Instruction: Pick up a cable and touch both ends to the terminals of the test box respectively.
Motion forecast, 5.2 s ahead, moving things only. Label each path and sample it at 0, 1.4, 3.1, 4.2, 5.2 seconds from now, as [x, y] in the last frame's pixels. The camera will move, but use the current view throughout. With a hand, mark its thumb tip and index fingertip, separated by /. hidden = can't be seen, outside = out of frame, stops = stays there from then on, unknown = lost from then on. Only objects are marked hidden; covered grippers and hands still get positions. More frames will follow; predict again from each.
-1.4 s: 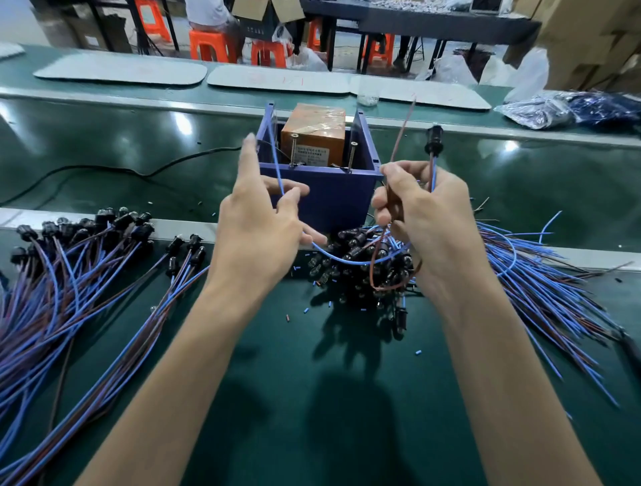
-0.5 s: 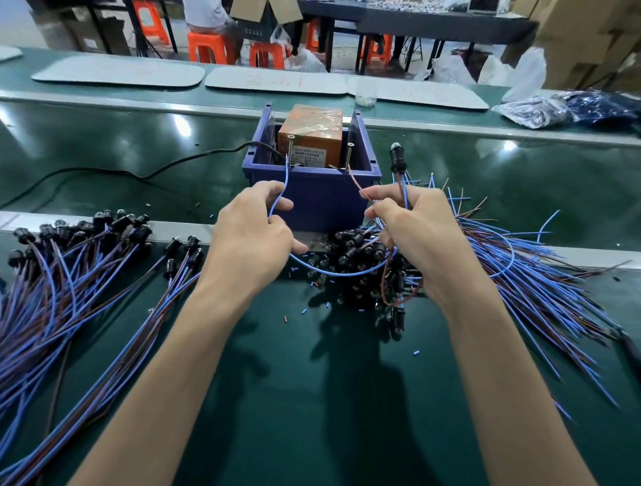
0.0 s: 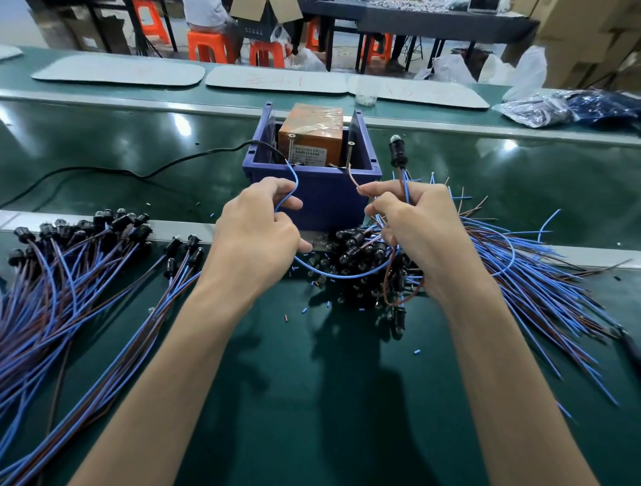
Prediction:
blue and brown cable with black bulb socket: [377, 269] [378, 273] [514, 198] hidden hidden
blue and brown cable with black bulb socket: hidden hidden [180, 308] [337, 172] [366, 291]
left hand: [266, 217]/[296, 181] [274, 215]/[304, 186] [244, 242]/[240, 244] [243, 146]/[225, 119] [368, 217]/[367, 207]
right hand: [376, 200]/[354, 192] [374, 199]/[355, 191] [433, 174]/[432, 149] [477, 102]/[440, 156] [354, 180]/[354, 189]

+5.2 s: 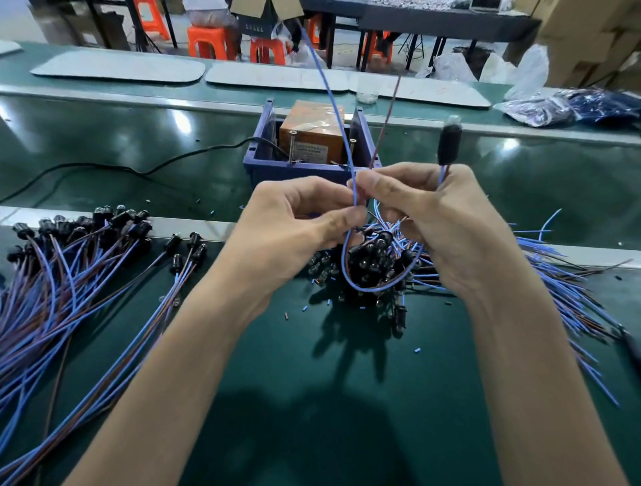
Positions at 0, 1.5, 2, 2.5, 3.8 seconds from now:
blue and brown cable with black bulb socket: [369, 290] [373, 281] stops
left hand: [371, 215]/[370, 205] [287, 227]/[312, 218] [286, 221]/[314, 211] [274, 210]/[288, 216] [280, 210]/[300, 204]
right hand: [357, 177]/[356, 187] [390, 203]/[361, 195] [393, 199]/[361, 191] [394, 203]/[372, 206] [380, 198]/[353, 195]

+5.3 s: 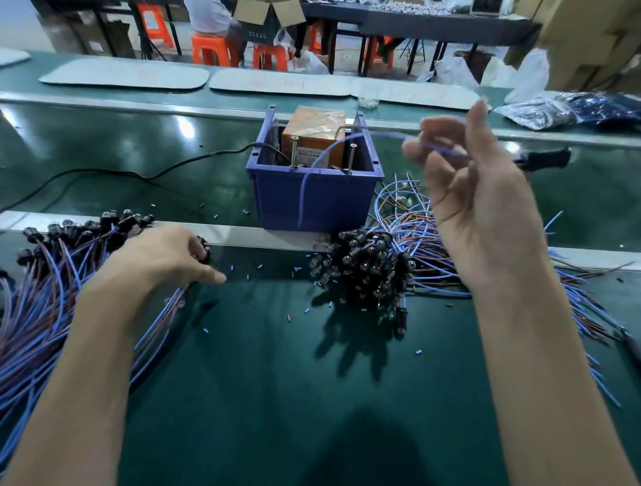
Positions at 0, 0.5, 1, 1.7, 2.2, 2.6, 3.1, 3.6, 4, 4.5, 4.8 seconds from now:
blue and brown cable with black bulb socket: hidden hidden hidden [173, 329] [273, 348] [335, 178] [337, 150] [347, 259] [357, 271] [372, 251] [376, 261]

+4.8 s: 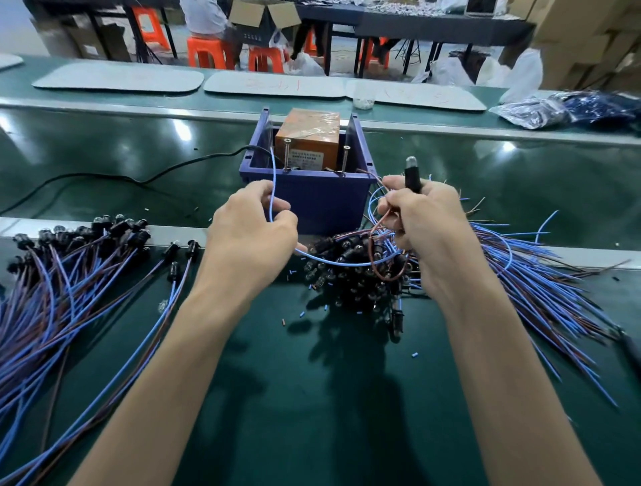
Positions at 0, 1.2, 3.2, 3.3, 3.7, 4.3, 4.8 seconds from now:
blue and brown cable with black bulb socket: [371, 264] [369, 283] hidden hidden hidden hidden hidden
blue and brown cable with black bulb socket: [132, 366] [132, 366] hidden hidden [159, 321] [211, 289] [294, 192]
left hand: [279, 215]/[292, 204] [297, 223]/[311, 220] unknown
right hand: [391, 196]/[379, 180] [374, 191]/[373, 194] unknown

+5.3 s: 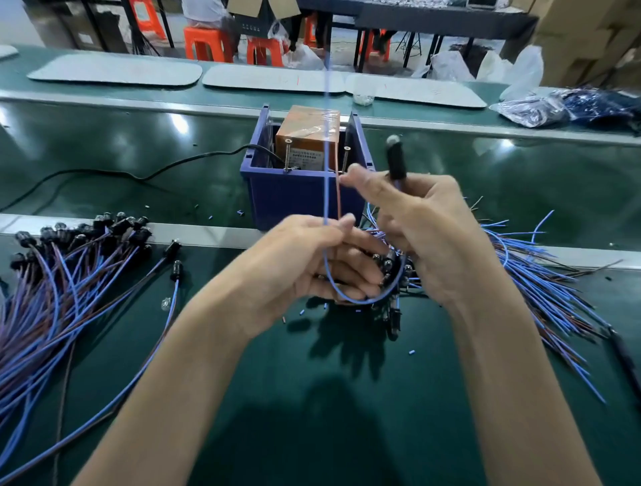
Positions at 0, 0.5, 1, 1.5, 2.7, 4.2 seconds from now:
blue and brown cable with black bulb socket: [346, 298] [360, 296] [364, 261] [362, 272] [361, 279] [353, 265]
left hand: [357, 216]/[384, 252] [357, 220]/[376, 252] [282, 207]/[255, 139] [262, 236]/[288, 200] [265, 238]/[294, 209] [243, 213]/[280, 209]
right hand: [352, 173]/[345, 191] [339, 188]/[349, 213] [394, 182]/[379, 199] [390, 203]/[374, 196] stops

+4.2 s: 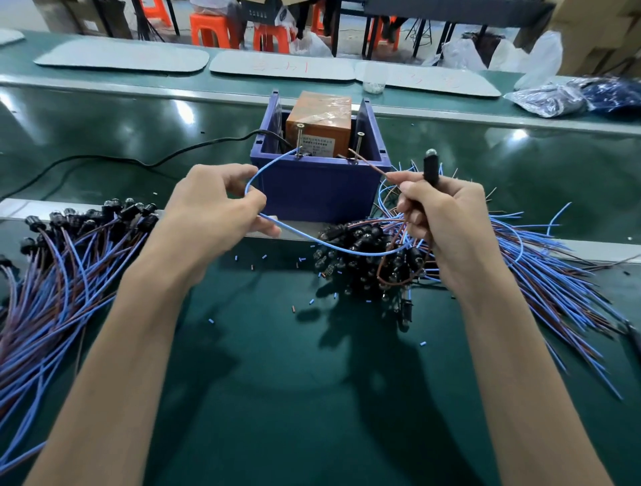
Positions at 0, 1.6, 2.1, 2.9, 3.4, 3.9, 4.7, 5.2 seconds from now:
blue and brown cable with black bulb socket: [366, 253] [369, 242] [354, 273] hidden hidden hidden hidden hidden
blue and brown cable with black bulb socket: [128, 385] [128, 385] [128, 385] [163, 344] [197, 306] [270, 247] [345, 228] [363, 281]
left hand: [254, 199]/[293, 194] [256, 199]/[279, 174] [234, 225]/[244, 233] unknown
right hand: [402, 190]/[385, 182] [424, 183]/[412, 170] [427, 160]/[404, 186] unknown

